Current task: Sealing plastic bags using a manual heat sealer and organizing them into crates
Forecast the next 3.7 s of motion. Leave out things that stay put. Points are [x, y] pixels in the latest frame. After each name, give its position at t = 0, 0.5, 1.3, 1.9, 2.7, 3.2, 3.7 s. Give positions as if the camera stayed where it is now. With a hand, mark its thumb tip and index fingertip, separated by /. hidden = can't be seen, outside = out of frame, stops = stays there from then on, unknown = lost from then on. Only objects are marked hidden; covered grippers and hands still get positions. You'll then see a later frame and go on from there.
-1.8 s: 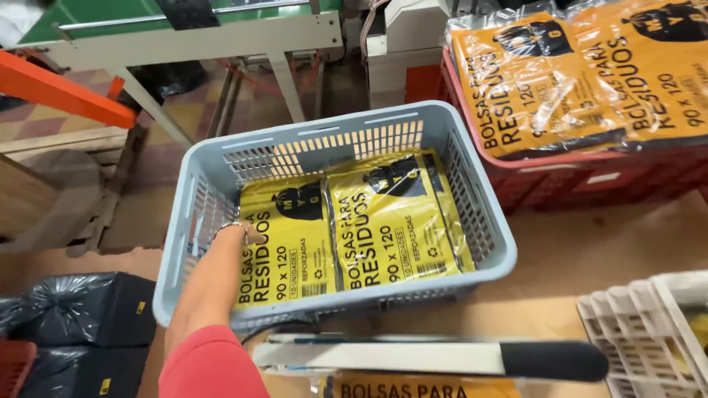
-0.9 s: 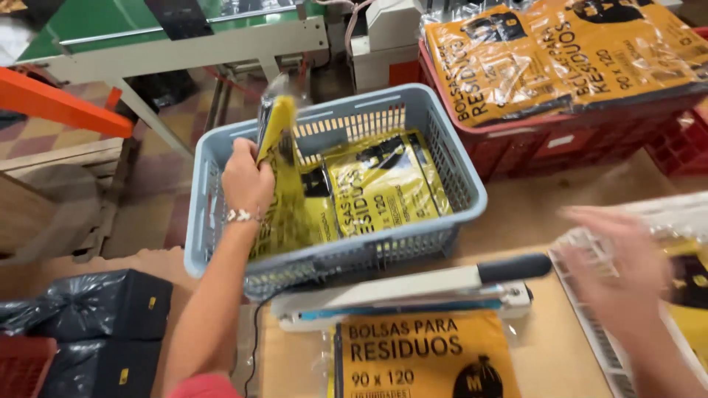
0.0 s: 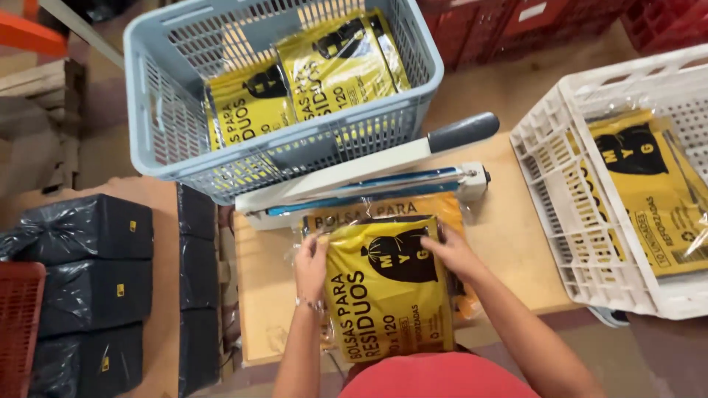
yellow pack of trash bags: [387, 290] [382, 273] [378, 267] [379, 262] [369, 260] stops
heat sealer lever with dark handle: [371, 166] [371, 166] [371, 166] [366, 168] [357, 174] [361, 175] [363, 176]
left hand: [326, 243]/[326, 236] [312, 202]/[312, 204] [310, 203]/[309, 199] [307, 202]/[301, 207] [329, 234]/[323, 239] [332, 234]/[315, 235] [338, 238]/[327, 238]
right hand: [425, 238]/[431, 226] [426, 181]/[426, 182] [416, 169]/[418, 169] [357, 162]/[384, 160] [354, 165]/[375, 158] [356, 166]/[377, 159] [361, 169]/[374, 161]

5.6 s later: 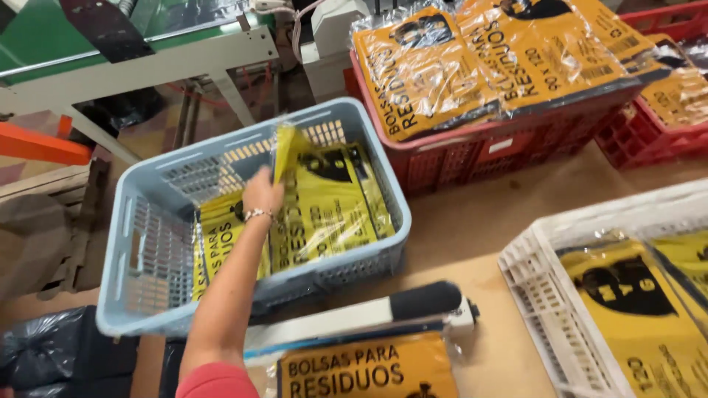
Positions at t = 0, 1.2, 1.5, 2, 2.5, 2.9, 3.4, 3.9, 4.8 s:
yellow pack of trash bags: [310, 199] outside outside outside outside outside outside outside outside
heat sealer lever with dark handle: [343, 321] [343, 321] [343, 321] [343, 321] [343, 321] [345, 314] [344, 321] [344, 317] [341, 302]
left hand: [285, 184]/[277, 184] [296, 353]/[300, 365] [289, 337]/[288, 339] [289, 351]/[288, 347] [286, 342]/[283, 335] [284, 338]/[278, 344] [301, 384]/[292, 383] [307, 386]/[296, 388] [306, 395]/[298, 389]

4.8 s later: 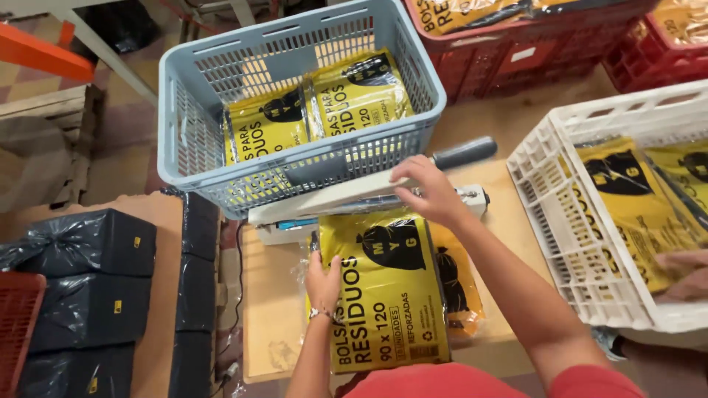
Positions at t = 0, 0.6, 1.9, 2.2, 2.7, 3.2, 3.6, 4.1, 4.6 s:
yellow pack of trash bags: [382, 290] [448, 265] outside outside outside outside hidden hidden hidden
yellow pack of trash bags: [265, 127] [265, 127] hidden [351, 35] [393, 285] [400, 293] [399, 290] [393, 290] [391, 294]
heat sealer lever with dark handle: [374, 185] [384, 186] [384, 186] [384, 186] [384, 186] [384, 186] [384, 186] [384, 186] [375, 204]
left hand: [341, 259]/[332, 258] [331, 189]/[337, 187] [338, 69]/[321, 74] [329, 39]/[318, 34] [324, 273]/[320, 270] [329, 225]/[329, 233] [329, 237]/[328, 234] [324, 224]/[319, 226] [320, 230]/[316, 239]
right hand: [394, 193]/[393, 186] [510, 289]/[504, 247] outside [658, 124]/[644, 115] [439, 253]/[437, 219] [425, 202]/[423, 207] [434, 200]/[434, 202] [403, 206]/[411, 207] [379, 186]/[394, 187]

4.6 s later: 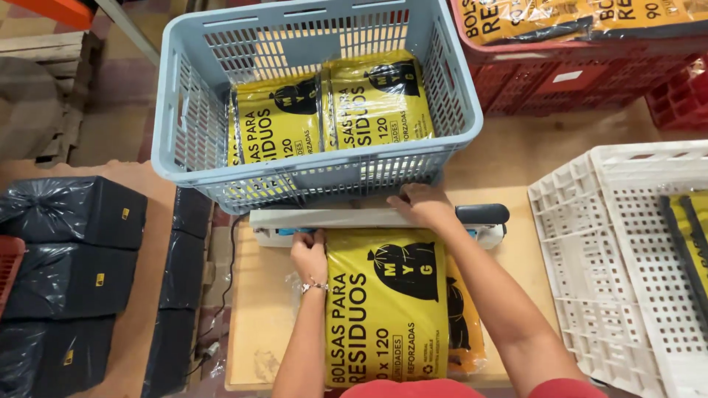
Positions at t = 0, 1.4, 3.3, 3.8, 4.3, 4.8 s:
yellow pack of trash bags: [385, 310] [383, 311] outside [688, 221] stops
yellow pack of trash bags: [376, 105] [376, 105] [376, 105] [376, 105] [388, 102] [352, 259]
heat sealer lever with dark handle: [381, 218] [379, 218] [396, 209] stops
left hand: [318, 234]/[313, 244] [349, 272]/[324, 268] unknown
right hand: [389, 201]/[403, 202] [386, 200]/[406, 207] outside unknown

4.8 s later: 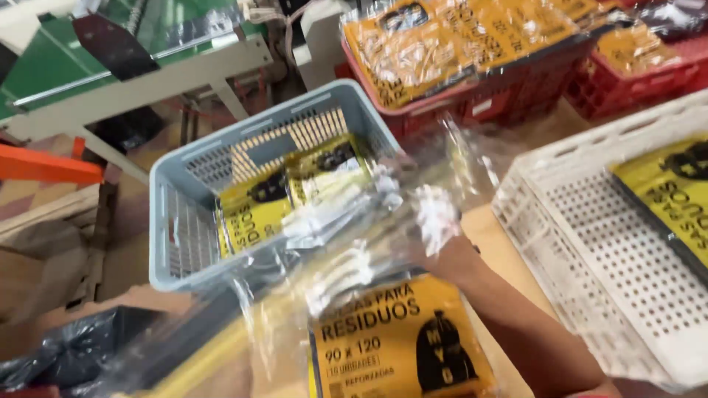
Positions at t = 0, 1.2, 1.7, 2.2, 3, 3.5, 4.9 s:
yellow pack of trash bags: [288, 293] [392, 353] [385, 353] [388, 352] [383, 343] [383, 347] hidden
heat sealer lever with dark handle: [365, 252] [365, 252] [365, 252] [356, 261] [358, 263] [357, 264] [363, 248]
left hand: [265, 301]/[248, 284] [316, 291]/[312, 295] [311, 295]/[313, 290] [310, 293]/[307, 304] [343, 327]/[334, 338] [340, 330]/[335, 332] [306, 194]/[298, 189]
right hand: [398, 259]/[408, 208] [417, 253]/[416, 252] [416, 256]/[416, 255] [350, 256]/[370, 254] [354, 258]/[367, 251] [361, 255]/[365, 252] unknown

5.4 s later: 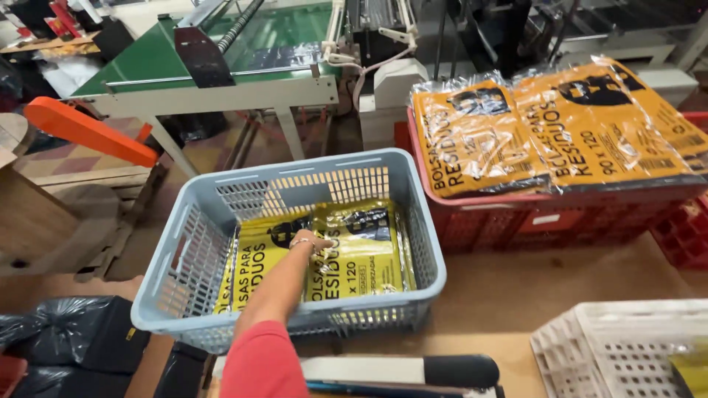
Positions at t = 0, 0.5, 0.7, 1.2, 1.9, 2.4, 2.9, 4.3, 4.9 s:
yellow pack of trash bags: [354, 252] [330, 214] [264, 305] outside outside outside outside outside outside
heat sealer lever with dark handle: [360, 370] [360, 370] [360, 370] [360, 370] [360, 370] [360, 370] [360, 370] [343, 383] [342, 380]
left hand: [332, 247]/[313, 244] [323, 211]/[322, 203] outside/[193, 357] outside [295, 395]/[297, 386] [283, 385]/[276, 379] outside [279, 394]/[273, 396] outside

